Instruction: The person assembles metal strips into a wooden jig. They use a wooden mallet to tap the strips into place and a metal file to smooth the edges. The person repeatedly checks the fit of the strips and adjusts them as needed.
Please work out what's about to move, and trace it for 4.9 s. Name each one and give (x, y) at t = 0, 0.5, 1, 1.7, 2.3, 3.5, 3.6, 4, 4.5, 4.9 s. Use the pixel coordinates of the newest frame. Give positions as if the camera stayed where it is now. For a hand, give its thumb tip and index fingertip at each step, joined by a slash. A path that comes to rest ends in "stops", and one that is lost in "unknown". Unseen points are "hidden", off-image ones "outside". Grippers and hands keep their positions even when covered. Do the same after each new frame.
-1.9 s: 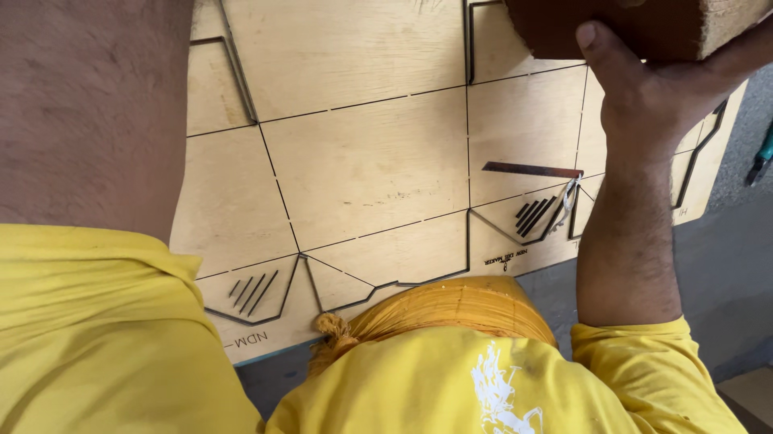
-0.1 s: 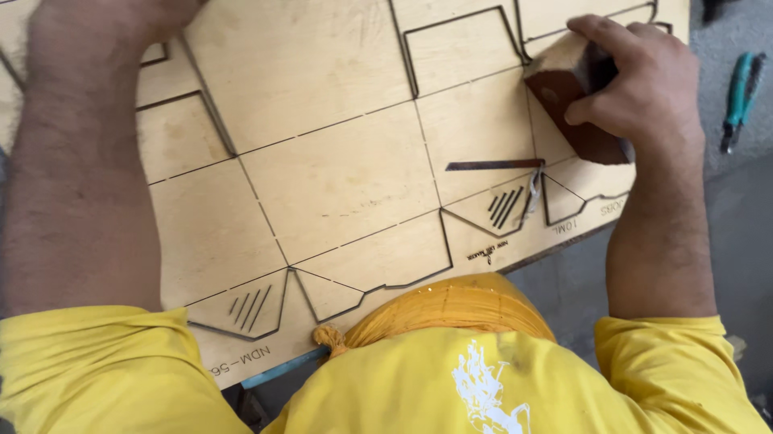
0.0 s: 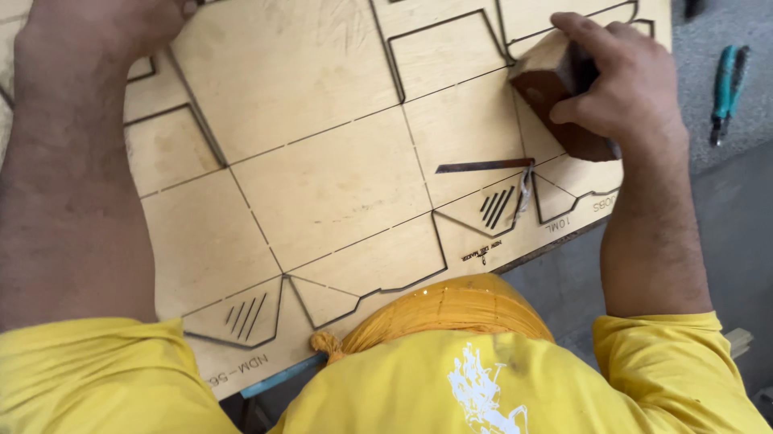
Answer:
dark wooden mallet block: (562, 94) (569, 81) (582, 79) stops
long notched steel strip: hidden (396, 57) (500, 197) (345, 164) outside outside outside outside outside outside
thin scribing blade with string: (486, 165) (486, 165) (486, 165) (463, 163) (462, 159) (460, 156) (460, 153) (457, 47) outside outside
left hand: outside (323, 128)/(329, 100) (439, 224)/(444, 203) (293, 195)/(282, 178) (192, 31)/(180, 26) (202, 11)/(196, 21) (206, 8)/(197, 19) (208, 13)/(201, 20) (210, 19)/(203, 27) (212, 16)/(205, 27)
right hand: (555, 112)/(562, 14) (588, 135)/(628, 95) (578, 173)/(575, 149) (472, 165)/(483, 138) (468, 161)/(474, 152) (470, 165)/(472, 160) (469, 159)/(468, 155) (432, 52)/(428, 33) outside outside

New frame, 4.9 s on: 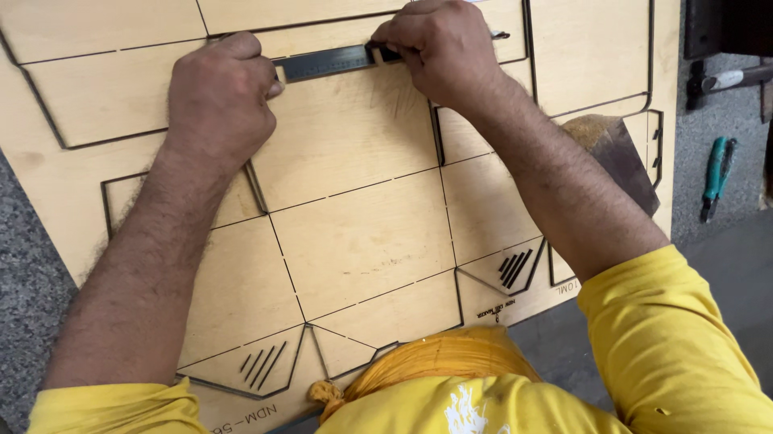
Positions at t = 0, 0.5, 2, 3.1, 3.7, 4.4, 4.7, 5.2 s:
long notched steel strip: (329, 61) (331, 60) (334, 60) (593, 292) (708, 299) (718, 301) (726, 303) (733, 306)
thin scribing blade with string: (495, 36) (419, 28) (446, 198) (478, 219) stops
left hand: (273, 81)/(265, 91) (272, 83)/(266, 88) (260, 83)/(263, 87) (547, 300)/(544, 280) (662, 315)/(658, 299) (700, 315)/(688, 305) (703, 312)/(691, 306) (710, 316)/(697, 312)
right hand: (395, 38)/(380, 35) (394, 36)/(379, 35) (444, 205)/(439, 192) (665, 267)/(665, 250) (772, 298)/(764, 273) (742, 297)/(738, 291) (753, 300)/(749, 295) (757, 297)/(749, 303)

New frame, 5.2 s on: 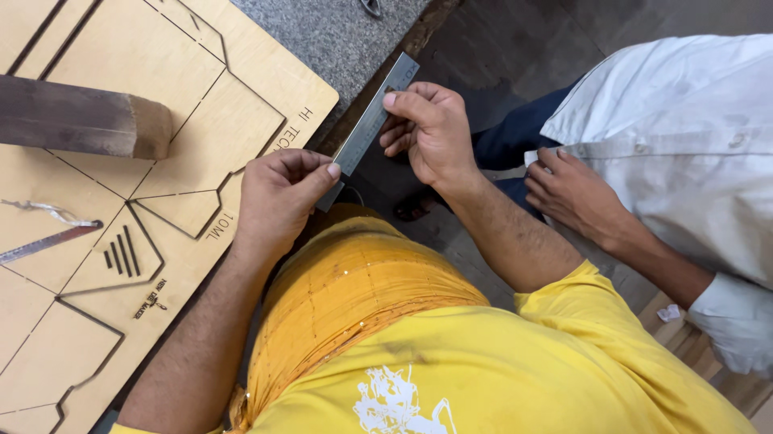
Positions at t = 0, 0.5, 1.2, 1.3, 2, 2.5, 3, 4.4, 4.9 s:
dark wooden mallet block: (79, 118) (79, 118) (79, 118) (79, 118) (79, 118) (79, 118) (79, 118) (113, 78) (111, 95)
long notched steel strip: (368, 130) (364, 110) (385, 82) (394, 77) (460, 75) hidden hidden hidden hidden
left hand: (335, 168)/(333, 169) (331, 161)/(334, 157) (351, 133)/(355, 123) (361, 123)/(365, 114) (426, 111)/(423, 90) (210, 260)/(197, 238) outside unknown
right hand: (394, 94)/(395, 109) (368, 135)/(369, 145) (392, 159)/(391, 169) (393, 175)/(395, 185) (386, 200)/(389, 202) (328, 208)/(331, 206) (87, 180)/(27, 129) (80, 128)/outside (54, 130)/outside

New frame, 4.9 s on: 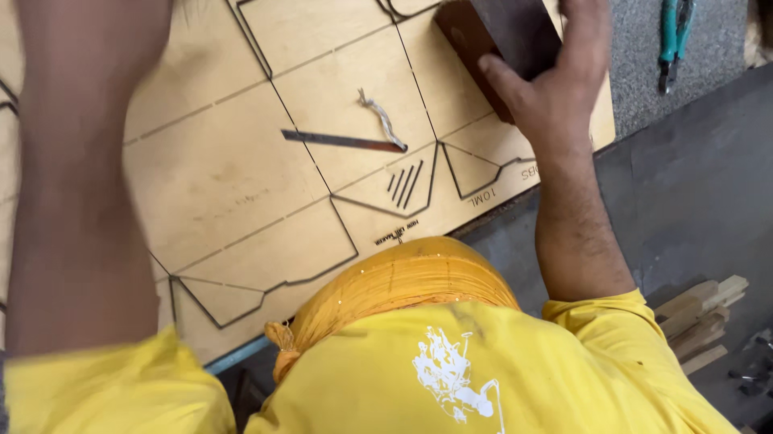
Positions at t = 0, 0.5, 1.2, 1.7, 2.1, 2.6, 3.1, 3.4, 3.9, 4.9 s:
plywood die board: (242, 115) (242, 115) (212, 67) (198, 61) (193, 55) (194, 60) (196, 53) (189, 23) (277, 202) (381, 175)
right hand: (492, 59)/outside (474, 248)/(482, 204) (470, 241)/(478, 226) (467, 239)/(476, 220) (468, 236)/(475, 215) (471, 235)/(478, 214) (468, 233)/(472, 208) (489, 187)/(492, 177) (578, 242)/(584, 221) (601, 271)/(587, 267)

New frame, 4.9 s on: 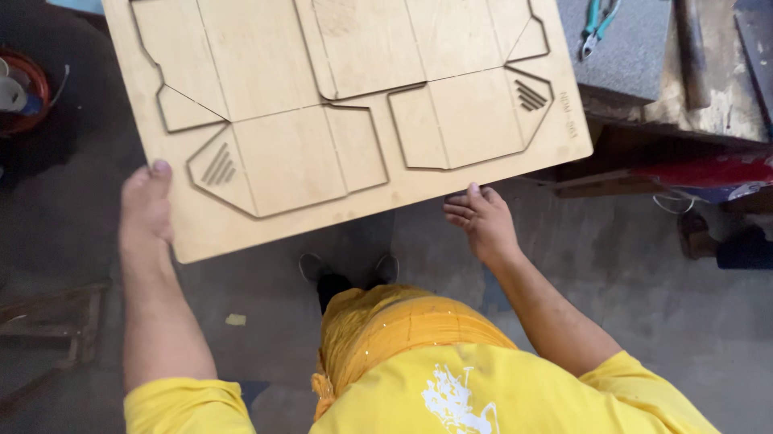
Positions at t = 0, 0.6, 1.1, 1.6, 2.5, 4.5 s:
plywood die board: (344, 72) (260, 76) (270, 6) outside outside outside
left hand: (165, 168)/(182, 169) (194, 293)/(201, 282) (368, 150)/(377, 152) (199, 74)/(204, 81) outside/(168, 10) outside
right hand: (477, 188)/(469, 193) (457, 169)/(464, 159) (450, 142)/(436, 147) (522, 104)/(517, 105) (518, 66)/(542, 56) unknown

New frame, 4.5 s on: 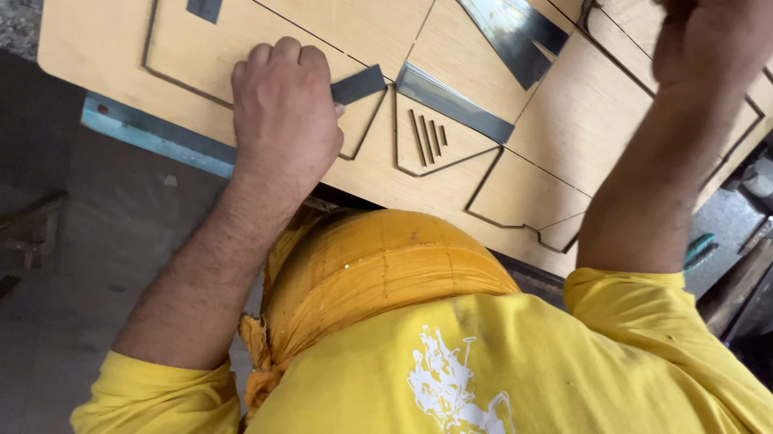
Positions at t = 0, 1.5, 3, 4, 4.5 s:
thin scribing blade with string: hidden (609, 9) (429, 66) (355, 92) hidden
short steel strip: (350, 88) (329, 44) (343, 89) (318, 98) (337, 95)
left hand: (339, 108)/(316, 79) (318, 72)/(296, 52) (314, 96)/(323, 79) (302, 102)/(319, 86) (317, 93)/(324, 82)

